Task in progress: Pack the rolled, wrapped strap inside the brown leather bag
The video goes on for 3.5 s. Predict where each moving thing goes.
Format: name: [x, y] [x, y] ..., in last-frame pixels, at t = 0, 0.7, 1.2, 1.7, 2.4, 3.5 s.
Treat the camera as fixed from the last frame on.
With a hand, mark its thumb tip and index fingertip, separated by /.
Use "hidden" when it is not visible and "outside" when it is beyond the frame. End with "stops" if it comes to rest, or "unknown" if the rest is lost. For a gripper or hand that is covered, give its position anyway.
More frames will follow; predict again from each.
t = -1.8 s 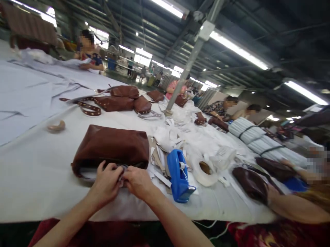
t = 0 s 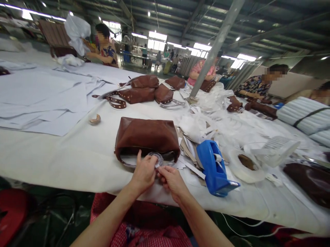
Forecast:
brown leather bag: [147, 139] [147, 139] [147, 139] [154, 138] [155, 137] [149, 142]
rolled, plastic-wrapped strap: [156, 161] [156, 160] [158, 161] [164, 162] [158, 161] [152, 160]
left hand: [154, 169]/[158, 166] [154, 170]/[158, 171] [157, 168]/[158, 169] [157, 166]/[161, 161] [159, 164]/[159, 156] [155, 171]/[157, 164]
right hand: [158, 167]/[159, 173] [156, 167]/[158, 173] [158, 172]/[158, 174] [158, 173]/[163, 170] [159, 169]/[159, 170] [174, 173]/[173, 175]

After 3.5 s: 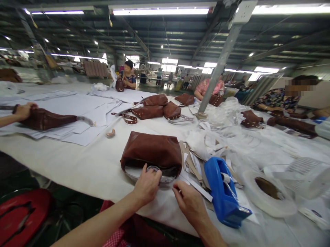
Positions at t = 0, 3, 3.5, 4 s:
brown leather bag: [152, 154] hidden [277, 134] [277, 134]
brown leather bag with studded strap: [148, 112] [163, 124] [163, 136] [156, 114]
left hand: [157, 184]/[160, 177] [131, 135]/[137, 137] [152, 141]/[150, 142] [146, 117]/[153, 110]

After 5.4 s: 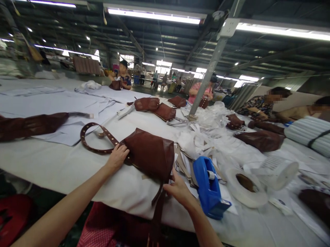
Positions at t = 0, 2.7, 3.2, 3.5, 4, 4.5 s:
small clear plastic sleeve: hidden [200, 148] [204, 148] [162, 196] [145, 216] [152, 204]
right hand: [165, 186]/[167, 164] [202, 152]/[204, 152] [210, 149]/[206, 150] [169, 209]/[165, 215] [149, 228]/[141, 224] [161, 205]/[157, 215]

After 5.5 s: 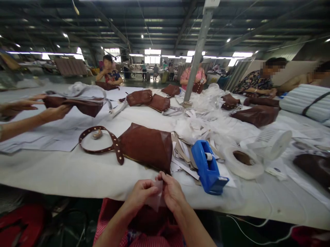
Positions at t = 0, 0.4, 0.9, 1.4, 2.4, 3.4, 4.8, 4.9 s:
small clear plastic sleeve: [156, 194] [146, 201] [150, 210] [149, 212] [152, 209] stops
left hand: [159, 188]/[154, 193] [152, 193]/[148, 195] [158, 198]/[152, 201] [157, 202]/[150, 203] [158, 199]/[153, 200] [161, 195]/[159, 196] [157, 194]/[154, 199] [157, 192]/[156, 198]
right hand: [161, 171]/[162, 174] [163, 175]/[164, 174] [164, 174]/[164, 175] [162, 178]/[163, 175] stops

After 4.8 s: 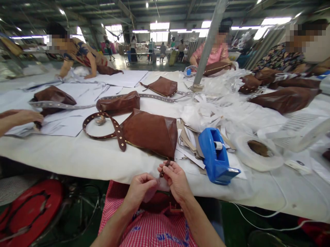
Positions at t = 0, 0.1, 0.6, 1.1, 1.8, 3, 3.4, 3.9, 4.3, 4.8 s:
small clear plastic sleeve: [152, 192] [153, 192] [154, 191] [150, 174] [151, 180] [153, 191] [155, 185] [155, 187] [163, 169] [166, 168]
left hand: [158, 181]/[155, 185] [158, 180]/[157, 184] [159, 183]/[154, 185] [153, 163]/[155, 165] [155, 172]/[154, 177] [161, 178]/[157, 183] [163, 171]/[161, 179] [163, 171]/[163, 179] [163, 161]/[164, 170] [164, 167]/[164, 168]
right hand: [163, 167]/[165, 163] [163, 167]/[166, 163] [164, 167]/[166, 164] [164, 167]/[165, 163] [166, 165]/[167, 163] [163, 165]/[166, 163] [163, 166]/[163, 167] [174, 168]/[167, 162] [174, 169]/[172, 170] [174, 170]/[173, 171]

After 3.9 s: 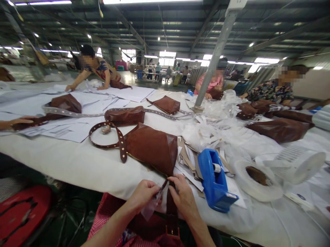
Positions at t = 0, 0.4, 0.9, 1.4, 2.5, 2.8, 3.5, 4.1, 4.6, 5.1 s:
small clear plastic sleeve: [153, 204] [162, 186] [165, 186] [162, 179] [161, 178] [163, 177] [163, 181] hidden hidden [157, 188]
left hand: [162, 188]/[161, 197] [163, 177]/[163, 187] [163, 183]/[162, 185] [160, 179]/[160, 180] [160, 180]/[160, 184] [160, 177]/[162, 180] [163, 183]/[160, 184] [161, 180]/[161, 185] [160, 180]/[162, 184] unknown
right hand: [173, 186]/[167, 179] [173, 188]/[171, 188] [173, 188]/[172, 189] [171, 180]/[166, 177] [164, 172]/[162, 174] [165, 172]/[163, 175] [170, 178]/[165, 182] [166, 179]/[163, 180] [166, 179]/[162, 179] [162, 180]/[161, 182]

